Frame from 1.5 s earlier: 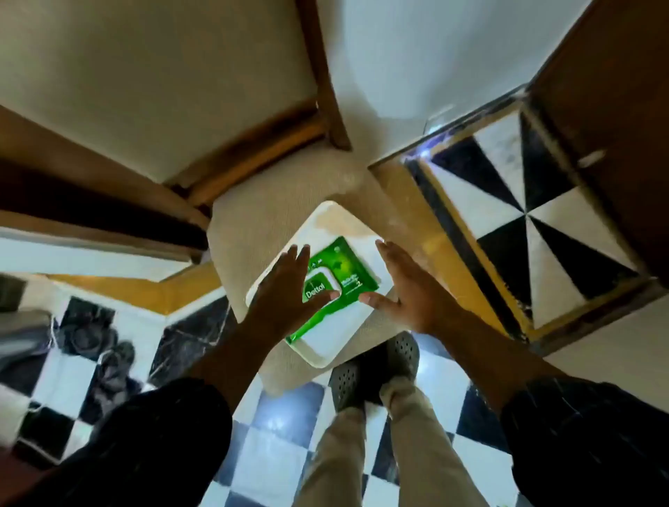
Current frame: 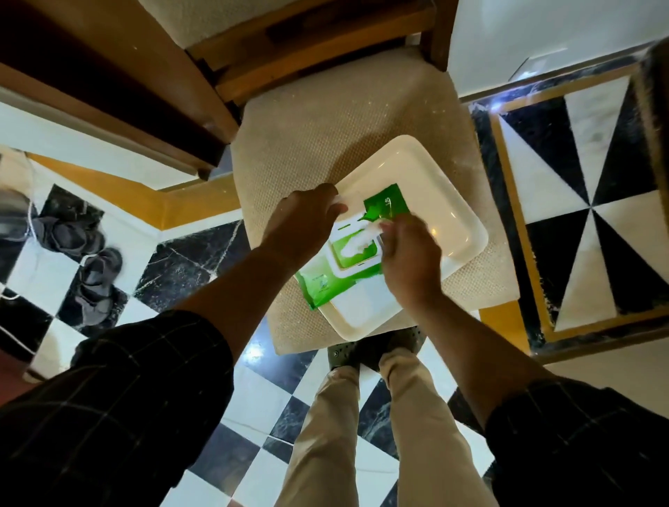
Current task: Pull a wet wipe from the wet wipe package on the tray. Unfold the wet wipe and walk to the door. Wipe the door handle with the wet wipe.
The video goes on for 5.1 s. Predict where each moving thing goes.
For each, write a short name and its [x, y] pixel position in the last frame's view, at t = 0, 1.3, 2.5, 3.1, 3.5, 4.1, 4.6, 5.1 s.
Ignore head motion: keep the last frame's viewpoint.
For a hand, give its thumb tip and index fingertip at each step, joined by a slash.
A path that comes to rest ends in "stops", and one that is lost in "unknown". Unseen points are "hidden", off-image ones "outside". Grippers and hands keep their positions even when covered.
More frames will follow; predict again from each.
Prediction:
green wet wipe package: [350, 249] outside hidden hidden hidden hidden hidden hidden

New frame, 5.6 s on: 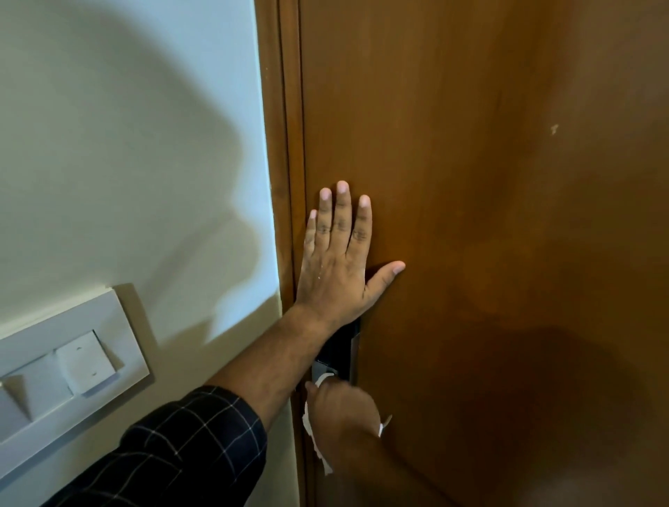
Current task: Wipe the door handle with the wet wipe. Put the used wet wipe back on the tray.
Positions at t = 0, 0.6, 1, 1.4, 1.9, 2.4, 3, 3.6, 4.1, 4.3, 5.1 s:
white wet wipe: [318, 402] [316, 417] [344, 427] [395, 440] [358, 403] [349, 399] [335, 392] [402, 435] outside outside outside
left hand: [399, 258]/[361, 195] [400, 255]/[364, 179] [400, 253]/[365, 179] [400, 251]/[364, 177] [400, 252]/[365, 178] [399, 253]/[366, 180] [398, 253]/[367, 179] [397, 255]/[368, 179] [368, 326]/[358, 278] [403, 471]/[386, 412] outside
right hand: [314, 383]/[317, 404] [310, 385]/[324, 407] [331, 418]/[340, 412] [392, 445]/[375, 413] [342, 455]/[331, 416] [341, 423]/[317, 386] [322, 424]/[319, 386] [419, 416]/[406, 385] outside/[405, 501] outside outside

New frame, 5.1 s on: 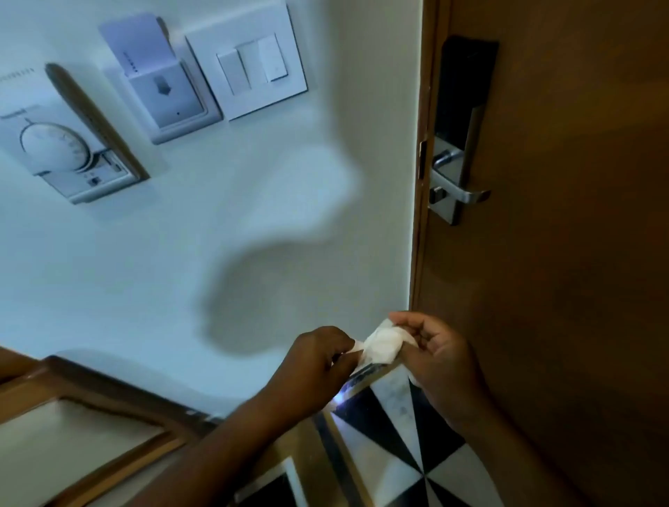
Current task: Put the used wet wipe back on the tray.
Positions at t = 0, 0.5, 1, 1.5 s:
white wet wipe: [382, 343] [200, 495] outside outside
left hand: [358, 352]/[356, 360] [194, 496]/[176, 495] outside outside
right hand: [388, 344]/[385, 324] [215, 488]/[221, 462] outside outside

